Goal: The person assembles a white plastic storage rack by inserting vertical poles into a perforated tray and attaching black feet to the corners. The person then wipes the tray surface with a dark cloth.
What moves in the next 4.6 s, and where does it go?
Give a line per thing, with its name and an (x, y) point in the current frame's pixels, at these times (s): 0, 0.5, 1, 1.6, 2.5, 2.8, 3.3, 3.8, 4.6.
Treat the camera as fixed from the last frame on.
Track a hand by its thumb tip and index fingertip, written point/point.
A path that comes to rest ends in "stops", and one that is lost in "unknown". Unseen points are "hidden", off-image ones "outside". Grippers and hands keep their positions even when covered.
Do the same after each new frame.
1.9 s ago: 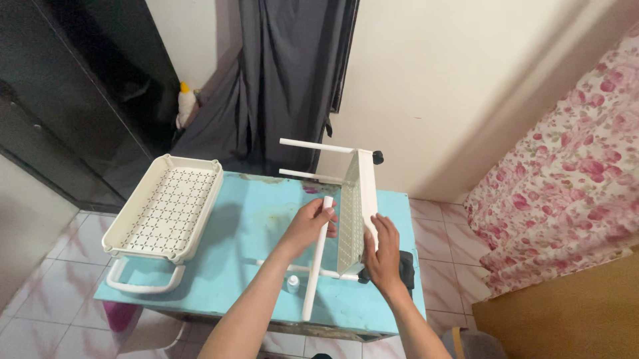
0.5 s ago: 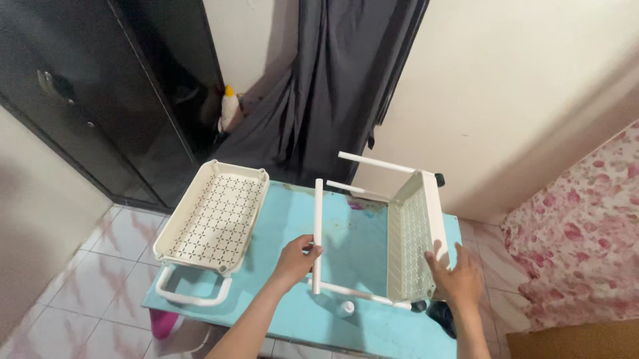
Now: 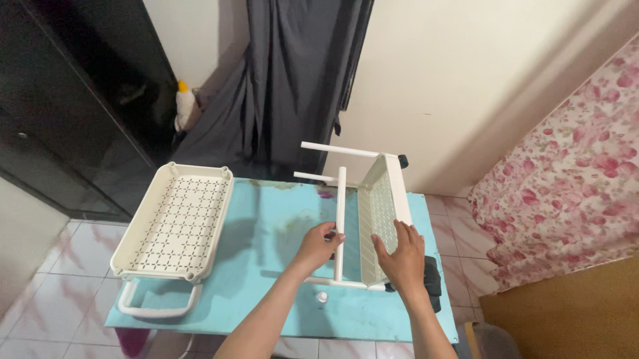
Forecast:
white perforated tray with black caster wheels: (383, 219) (385, 218) (385, 218) (385, 218) (385, 218) (384, 217) (383, 206) (358, 194) (313, 227)
white plastic pole: (340, 224) (325, 217) (207, 226) (212, 226) hidden hidden hidden hidden hidden
white plastic pole: (339, 150) (338, 147) (338, 147) (338, 147) (338, 147) (339, 148) (370, 119) (453, 138) (414, 225)
white plastic pole: (324, 282) (325, 280) (325, 280) (325, 280) (325, 280) (324, 278) (308, 243) (291, 148) (266, 157)
white plastic pole: (326, 178) (324, 177) (324, 177) (324, 177) (324, 177) (325, 177) (330, 140) (399, 107) (396, 174)
left hand: (343, 236)/(341, 229) (327, 230)/(328, 225) (205, 234)/(203, 229) (209, 242)/(209, 237) (294, 233)/(290, 225) (300, 263)/(285, 260) (289, 231)/(282, 232) (321, 218)/(310, 217) (255, 230)/(258, 223)
right hand: (375, 239)/(397, 222) (329, 247)/(339, 225) (201, 279)/(202, 254) (199, 275)/(202, 253) (340, 226)/(351, 205) (391, 234)/(414, 216) (408, 229)/(419, 216) (357, 234)/(370, 231) (384, 244)/(390, 235)

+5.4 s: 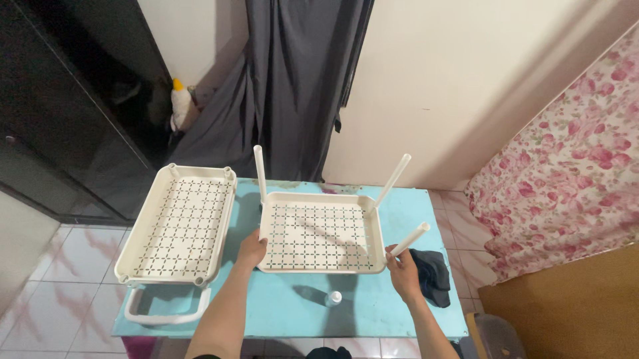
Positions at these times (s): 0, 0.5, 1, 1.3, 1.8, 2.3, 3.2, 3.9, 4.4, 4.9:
white plastic pole: (408, 241) (411, 243) (406, 243) (401, 246) (398, 243) (397, 241) (397, 235) (376, 216) (344, 225) (277, 238)
left hand: (265, 238)/(263, 231) (282, 241)/(264, 227) (347, 262)/(331, 238) (356, 272)/(335, 233) (357, 269)/(336, 231) (358, 269)/(337, 232) (358, 269)/(337, 231) (357, 258)/(336, 229) (345, 238)/(342, 230) (275, 248)/(273, 242)
right hand: (388, 255)/(390, 249) (390, 256)/(393, 251) (381, 244)/(386, 259) (379, 244)/(384, 262) (375, 248)/(382, 261) (374, 252)/(385, 261) (377, 250)/(387, 258) (373, 242)/(377, 241) (344, 251)/(341, 252) (276, 277)/(278, 266)

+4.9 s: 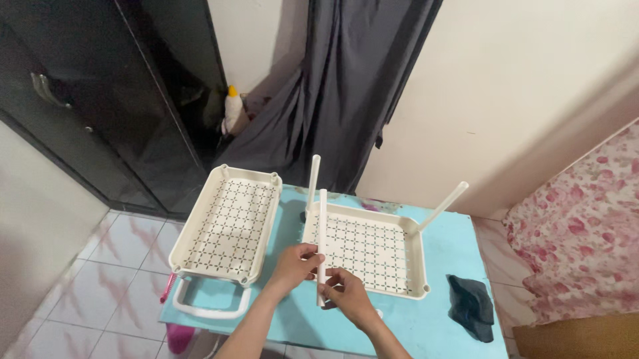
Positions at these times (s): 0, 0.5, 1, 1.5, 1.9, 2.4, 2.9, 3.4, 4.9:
white plastic pole: (323, 247) (249, 220) (258, 231) stops
white plastic pole: (313, 182) (313, 182) (313, 182) (313, 182) (316, 187) (317, 190) (318, 199) (319, 202) (297, 228)
left hand: (321, 256)/(319, 251) (249, 229)/(247, 227) (254, 243)/(252, 239) (290, 227)/(283, 220) (314, 217)/(304, 203) (315, 210)/(315, 212) (316, 215)/(315, 214) (321, 222)/(321, 220) (288, 274)/(288, 270)
right hand: (320, 286)/(321, 275) (255, 286)/(261, 270) (262, 284)/(267, 271) (303, 242)/(307, 237) (311, 195)/(323, 185) (303, 183)/(311, 194) (302, 197)/(317, 203) (308, 193)/(313, 204) (288, 246)/(297, 230)

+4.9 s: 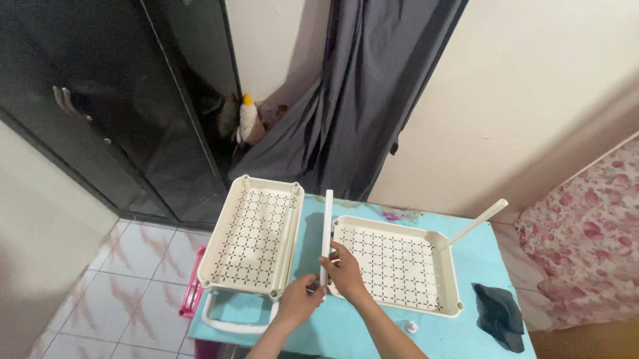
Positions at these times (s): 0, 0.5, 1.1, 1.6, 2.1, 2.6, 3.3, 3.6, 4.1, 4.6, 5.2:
white plastic pole: (326, 240) (283, 240) (281, 246) (281, 243) (276, 245) stops
white plastic pole: (475, 223) (475, 223) (475, 223) (475, 223) (475, 223) (475, 223) (460, 223) (461, 224) (458, 219) (462, 224) (461, 224)
left hand: (325, 289)/(323, 284) (272, 262)/(268, 260) (266, 275)/(266, 268) (283, 267)/(272, 251) (357, 252)/(351, 222) (422, 246)/(411, 218) (425, 280)/(405, 244) stops
right hand: (322, 260)/(329, 243) (278, 264)/(281, 246) (286, 277)/(291, 261) (298, 270)/(305, 251) (377, 247)/(392, 225) (446, 237)/(457, 216) (446, 228)/(446, 231) (440, 223)/(449, 237) (436, 229)/(448, 238) (443, 224)/(448, 236) (438, 230)/(448, 239)

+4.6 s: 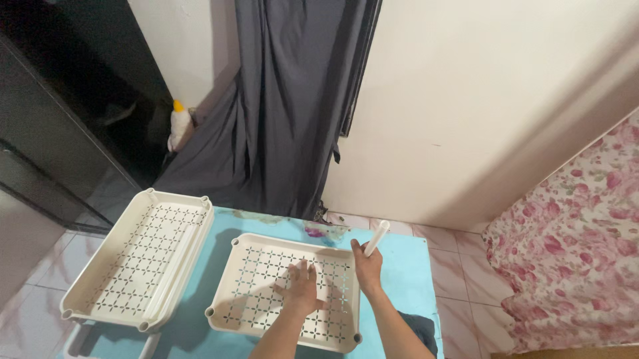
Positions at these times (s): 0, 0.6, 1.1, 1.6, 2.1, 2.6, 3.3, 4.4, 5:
white plastic pole: (373, 242) (376, 241) (375, 240) (380, 232) (358, 229) (340, 255) (257, 251) (162, 274) (167, 272)
left hand: (325, 308)/(311, 265) (327, 309)/(312, 266) (325, 307)/(311, 264) (325, 309)/(312, 264) (329, 308)/(315, 265) (336, 270)/(336, 268) (247, 279)/(252, 268) (151, 296)/(153, 289) (150, 297)/(147, 281)
right hand: (354, 242)/(359, 255) (353, 248)/(362, 259) (352, 243)/(358, 251) (354, 240)/(361, 253) (348, 253)/(354, 251) (337, 279)/(334, 279) (247, 302)/(247, 292) (157, 323)/(180, 292) (156, 331)/(181, 299)

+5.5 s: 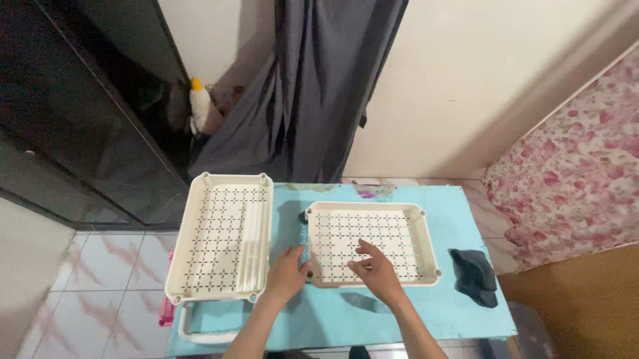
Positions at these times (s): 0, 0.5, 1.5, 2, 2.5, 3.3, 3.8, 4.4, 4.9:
white perforated tray with black caster wheels: (370, 245) (370, 245) (385, 227) (392, 235) (378, 253) (369, 251) (375, 251) (375, 251) (369, 248)
left hand: (307, 263)/(302, 246) (309, 284)/(298, 259) (326, 233)/(316, 221) (342, 231)/(323, 220) (332, 218)/(317, 229) (329, 220)/(313, 231) (355, 242)/(327, 225) (417, 269)/(408, 239) (436, 279)/(431, 267)
right hand: (350, 264)/(361, 241) (441, 272)/(444, 249) (453, 232)/(447, 223) (454, 222)/(460, 213) (430, 220)/(431, 227) (410, 220)/(419, 220) (417, 236)/(439, 219) (437, 270)/(451, 241) (438, 289)/(433, 265)

